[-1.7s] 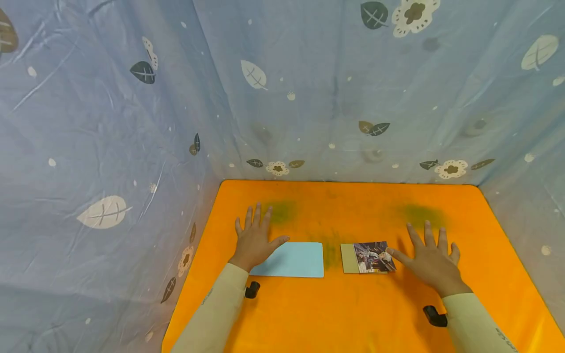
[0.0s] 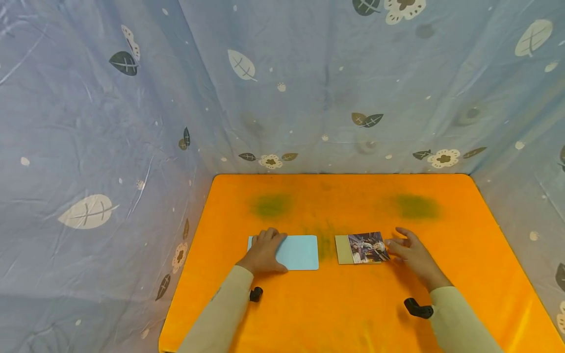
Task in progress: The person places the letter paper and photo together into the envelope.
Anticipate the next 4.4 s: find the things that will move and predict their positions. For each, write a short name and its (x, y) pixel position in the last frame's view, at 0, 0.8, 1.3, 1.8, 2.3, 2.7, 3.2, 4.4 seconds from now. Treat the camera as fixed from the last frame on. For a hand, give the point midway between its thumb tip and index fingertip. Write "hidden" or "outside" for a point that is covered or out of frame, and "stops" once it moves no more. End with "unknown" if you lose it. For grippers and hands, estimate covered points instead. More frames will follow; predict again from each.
light blue envelope: (283, 252) (283, 258) (282, 258) (283, 257) (293, 247) (298, 246) (302, 244) (304, 244)
glossy photo: (368, 248) (368, 248) (369, 249) (375, 248) (377, 243) (376, 238) (370, 229) (351, 236)
left hand: (289, 253) (291, 258) (287, 260) (287, 258) (295, 249) (299, 247) (302, 246) (306, 246)
right hand: (394, 235) (387, 241) (387, 244) (393, 243) (396, 239) (396, 232) (392, 224) (371, 227)

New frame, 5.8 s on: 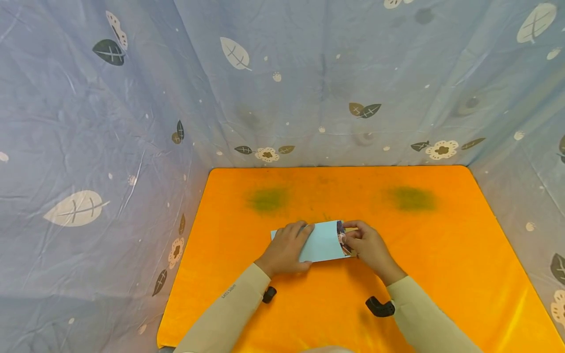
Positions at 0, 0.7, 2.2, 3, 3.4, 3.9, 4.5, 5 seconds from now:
tan folded letter paper: (356, 243) (356, 243) (356, 243) (356, 243) (356, 242) (355, 244) (360, 238) (366, 238)
right hand: (345, 231) (344, 232) (393, 222) (380, 231) (373, 236) (372, 242) (379, 238) (387, 229)

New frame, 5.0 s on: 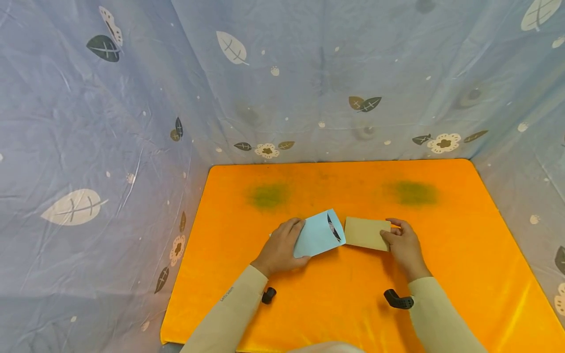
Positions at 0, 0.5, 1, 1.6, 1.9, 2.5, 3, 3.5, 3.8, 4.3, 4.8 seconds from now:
tan folded letter paper: (367, 233) (375, 226) (377, 221) (367, 219) (362, 221) (360, 225) (356, 229) (356, 232) (355, 234) stops
right hand: (388, 224) (398, 219) (401, 214) (390, 212) (384, 213) (381, 215) (375, 217) (374, 223) (372, 226) (373, 228) (370, 230)

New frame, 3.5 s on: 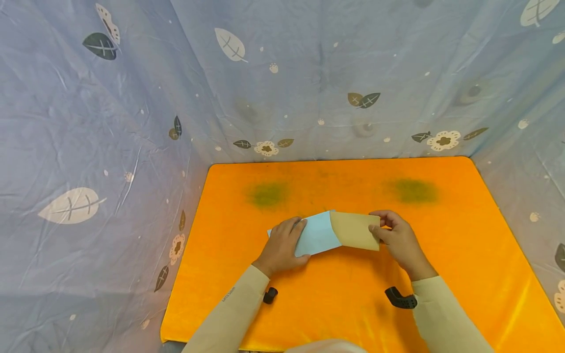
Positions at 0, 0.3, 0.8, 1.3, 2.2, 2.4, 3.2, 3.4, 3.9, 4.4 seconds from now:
right hand: (373, 221) (371, 224) (372, 226) (369, 228) (362, 231) (360, 233) (347, 235) (352, 231) (369, 230) (373, 233)

